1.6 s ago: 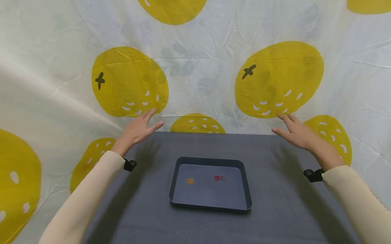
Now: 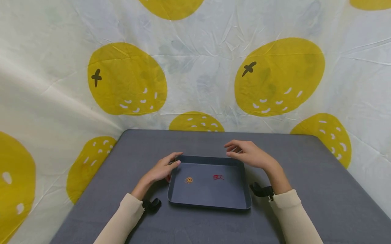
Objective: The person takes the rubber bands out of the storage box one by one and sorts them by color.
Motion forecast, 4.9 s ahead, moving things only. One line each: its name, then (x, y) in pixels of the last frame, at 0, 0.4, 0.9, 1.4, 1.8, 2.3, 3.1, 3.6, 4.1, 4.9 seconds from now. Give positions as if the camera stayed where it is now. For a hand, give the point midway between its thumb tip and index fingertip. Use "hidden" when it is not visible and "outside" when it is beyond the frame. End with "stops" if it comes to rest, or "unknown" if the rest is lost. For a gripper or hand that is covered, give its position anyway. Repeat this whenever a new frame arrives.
yellow rubber band: hidden hidden hidden hidden hidden hidden (190, 176) (195, 168) (208, 162) (230, 154)
right hand: (229, 152) (217, 156) (201, 161) (193, 173) (191, 180) (193, 182) (194, 176) (200, 168) (214, 163) (237, 156)

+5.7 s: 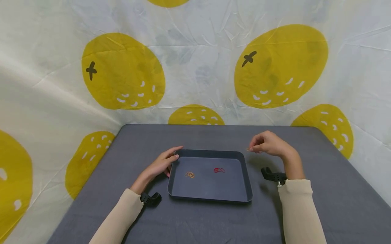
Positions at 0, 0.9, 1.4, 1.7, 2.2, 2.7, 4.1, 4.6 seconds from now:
yellow rubber band: (248, 149) (252, 158) stops
right hand: (255, 151) (259, 159) (258, 159) (258, 158) (257, 158) (257, 158) (246, 150) (246, 151)

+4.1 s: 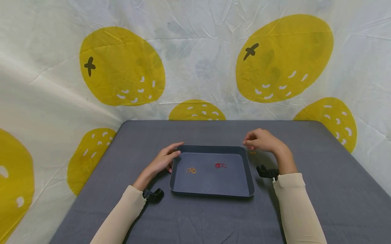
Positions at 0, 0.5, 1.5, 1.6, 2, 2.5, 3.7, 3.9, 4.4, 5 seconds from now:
right hand: (248, 146) (248, 147) (245, 148) (245, 148) (244, 148) (243, 149) (233, 146) (225, 148) (205, 152) (195, 162)

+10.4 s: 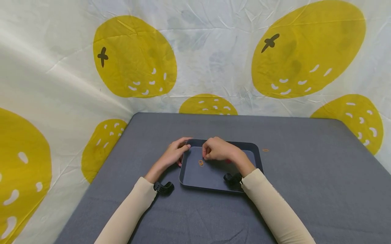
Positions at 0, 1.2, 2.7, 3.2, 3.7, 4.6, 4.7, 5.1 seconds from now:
yellow rubber band: (203, 159) (212, 153) (212, 151) (210, 156) stops
right hand: (209, 159) (214, 150) (214, 150) (212, 154) (213, 153) (216, 149) stops

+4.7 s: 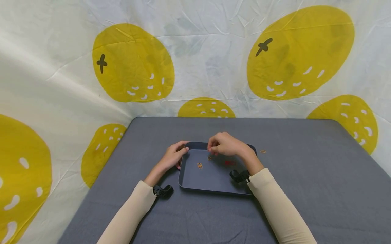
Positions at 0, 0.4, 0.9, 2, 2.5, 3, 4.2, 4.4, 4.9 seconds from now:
yellow rubber band: (210, 158) (210, 158) (210, 158) (209, 161) (210, 159) (210, 160) (221, 147) (235, 145) (266, 143)
right hand: (213, 151) (213, 151) (214, 151) (214, 161) (216, 157) (214, 161) (227, 149) (240, 147) (271, 146)

